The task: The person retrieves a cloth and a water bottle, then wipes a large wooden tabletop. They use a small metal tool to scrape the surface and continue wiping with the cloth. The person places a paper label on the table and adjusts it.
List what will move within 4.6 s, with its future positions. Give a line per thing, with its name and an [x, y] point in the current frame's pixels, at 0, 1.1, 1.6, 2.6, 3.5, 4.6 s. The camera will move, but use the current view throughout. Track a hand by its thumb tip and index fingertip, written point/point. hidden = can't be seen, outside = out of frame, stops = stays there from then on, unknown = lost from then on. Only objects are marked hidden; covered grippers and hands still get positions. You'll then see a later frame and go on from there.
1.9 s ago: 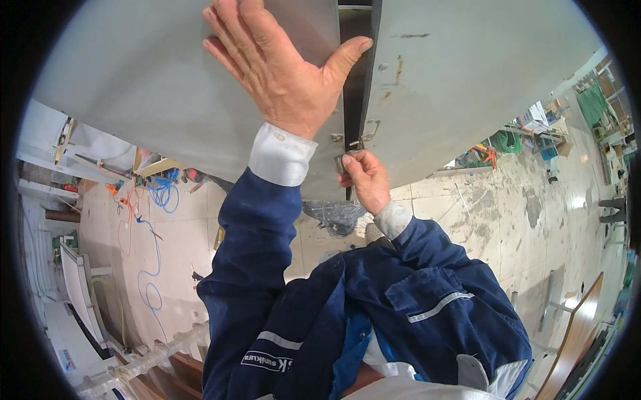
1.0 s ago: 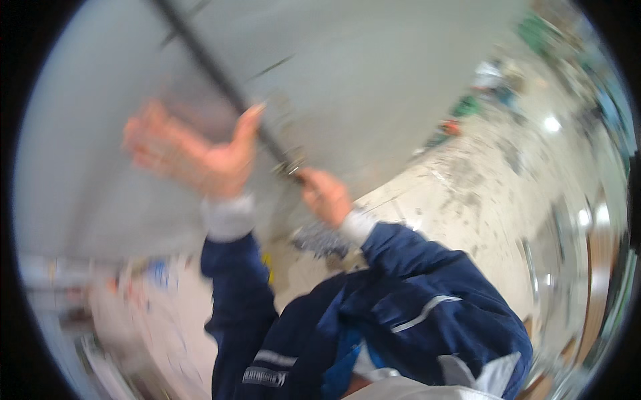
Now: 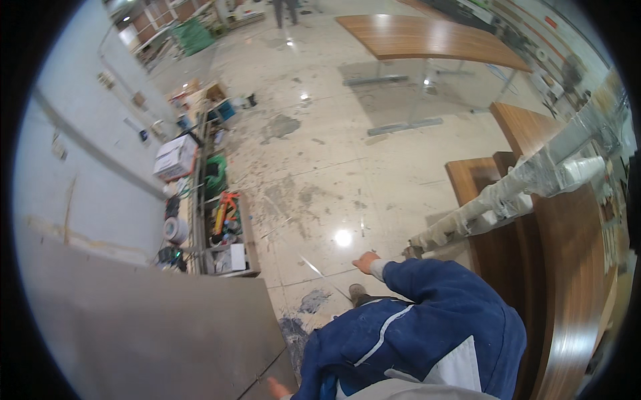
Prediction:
large wooden tabletop: [431, 38] [431, 38] [431, 38] [431, 38] [415, 43] [418, 37]
left hand: [261, 350]/[252, 357] [294, 138]/[293, 137] [294, 92]/[291, 99] [332, 30]/[332, 40] [331, 40]/[333, 47] [329, 35]/[327, 43]
right hand: [352, 265]/[358, 263] [391, 161]/[393, 167] [402, 71]/[397, 80] [407, 77]/[399, 95] [424, 84]/[421, 98] [421, 90]/[414, 108]

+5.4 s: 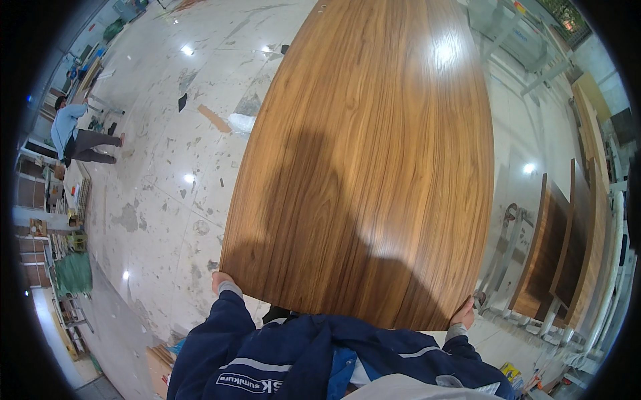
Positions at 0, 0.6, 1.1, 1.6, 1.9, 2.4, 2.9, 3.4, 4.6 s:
large wooden tabletop: [371, 140] [367, 143] [366, 150] [379, 144] [383, 142] [380, 157] [393, 169] [397, 147] [453, 79]
left hand: [213, 272]/[224, 275] [208, 260]/[218, 267] [207, 262]/[216, 266] [205, 260]/[213, 264] [207, 254]/[217, 256] [208, 254]/[221, 249] [309, 292]/[321, 287] [319, 307]/[326, 301] [482, 138]/[472, 125]
right hand: [472, 298]/[466, 301] [465, 305]/[461, 307] [464, 306]/[456, 311] [462, 303]/[451, 314] [464, 299]/[451, 308] [461, 294]/[449, 301] [450, 301]/[443, 301] [474, 295]/[468, 296] [533, 165]/[531, 169]

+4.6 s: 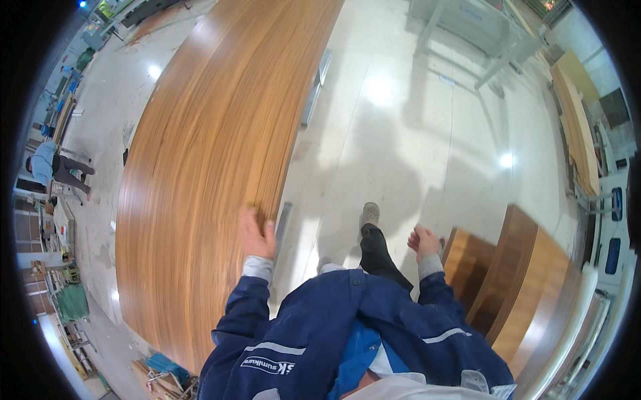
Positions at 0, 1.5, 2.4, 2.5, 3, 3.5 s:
large wooden tabletop: [210, 165] [245, 87] [269, 85] [273, 83] [310, 66] [333, 39]
left hand: [270, 223]/[253, 209] [281, 182]/[277, 179] [308, 183]/[301, 181] [316, 175]/[309, 173] [373, 142]/[363, 145] [391, 117]/[377, 115]
right hand: [419, 221]/[416, 226] [338, 12]/[332, 19] [383, 17]/[380, 28] [384, 14]/[381, 24] [400, 8]/[393, 13] [405, 6]/[398, 10]

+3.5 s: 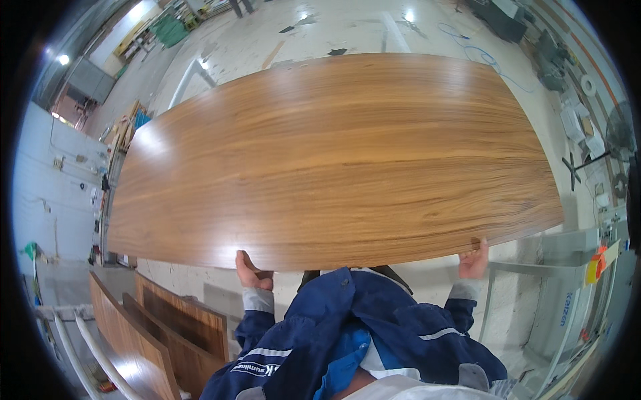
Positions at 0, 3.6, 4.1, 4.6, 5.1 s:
large wooden tabletop: [335, 165] hidden hidden [276, 50] [265, 62]

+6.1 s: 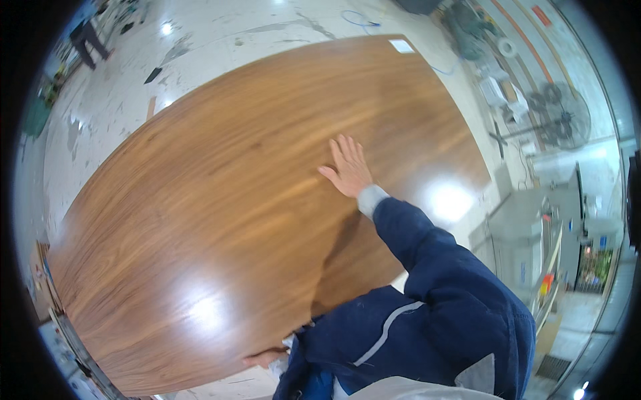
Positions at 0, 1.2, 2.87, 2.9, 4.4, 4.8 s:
large wooden tabletop: [270, 205] [318, 274] [61, 319] stops
left hand: [238, 352]/[239, 338] [231, 363]/[233, 350] outside outside [96, 359]/[104, 361] [77, 332]/[81, 334]
right hand: [323, 167]/[338, 139] [406, 275]/[397, 267] [152, 388]/[147, 381] [148, 395]/[144, 388] [72, 317]/[75, 313] [63, 308]/[65, 308]

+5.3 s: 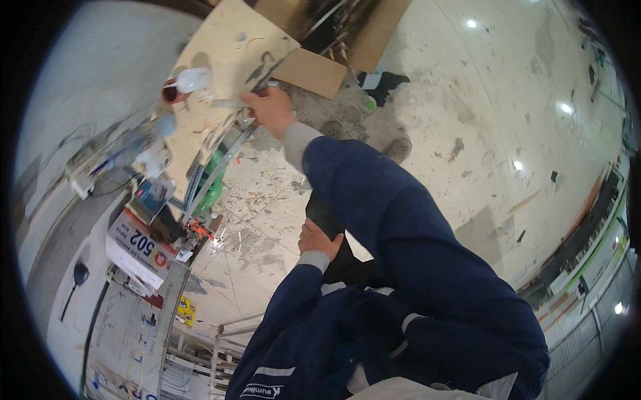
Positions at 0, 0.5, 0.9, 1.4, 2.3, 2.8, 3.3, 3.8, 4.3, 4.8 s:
black cloth: [386, 86] [386, 86] [386, 86] [378, 86] [463, 210] [477, 341] [453, 360] [456, 348] stops
clear plastic bottle with green cap: [363, 103] [363, 103] [363, 103] [366, 103] [439, 195] [496, 195] [512, 243] [527, 314] [481, 351] [439, 370]
small metal scraper blade: [229, 103] [370, 145] [412, 139] [392, 82] [481, 247] [463, 380] [451, 388] [450, 355] [420, 358] [402, 367]
left hand: [340, 236]/[306, 219] [343, 241]/[309, 224] [346, 144]/[321, 130] [365, 114]/[362, 95] [428, 206]/[438, 179] [486, 204]/[509, 183] [502, 252]/[519, 234] [521, 318]/[529, 311] [479, 351]/[482, 349] [436, 370]/[439, 368]
right hand: [242, 95]/[252, 99] [374, 144]/[367, 137] [409, 144]/[408, 146] [385, 86]/[387, 86] [465, 242]/[460, 242] [466, 366]/[459, 364] [458, 379]/[454, 378] [449, 347]/[448, 344] [414, 352]/[412, 346] [398, 359]/[399, 355]

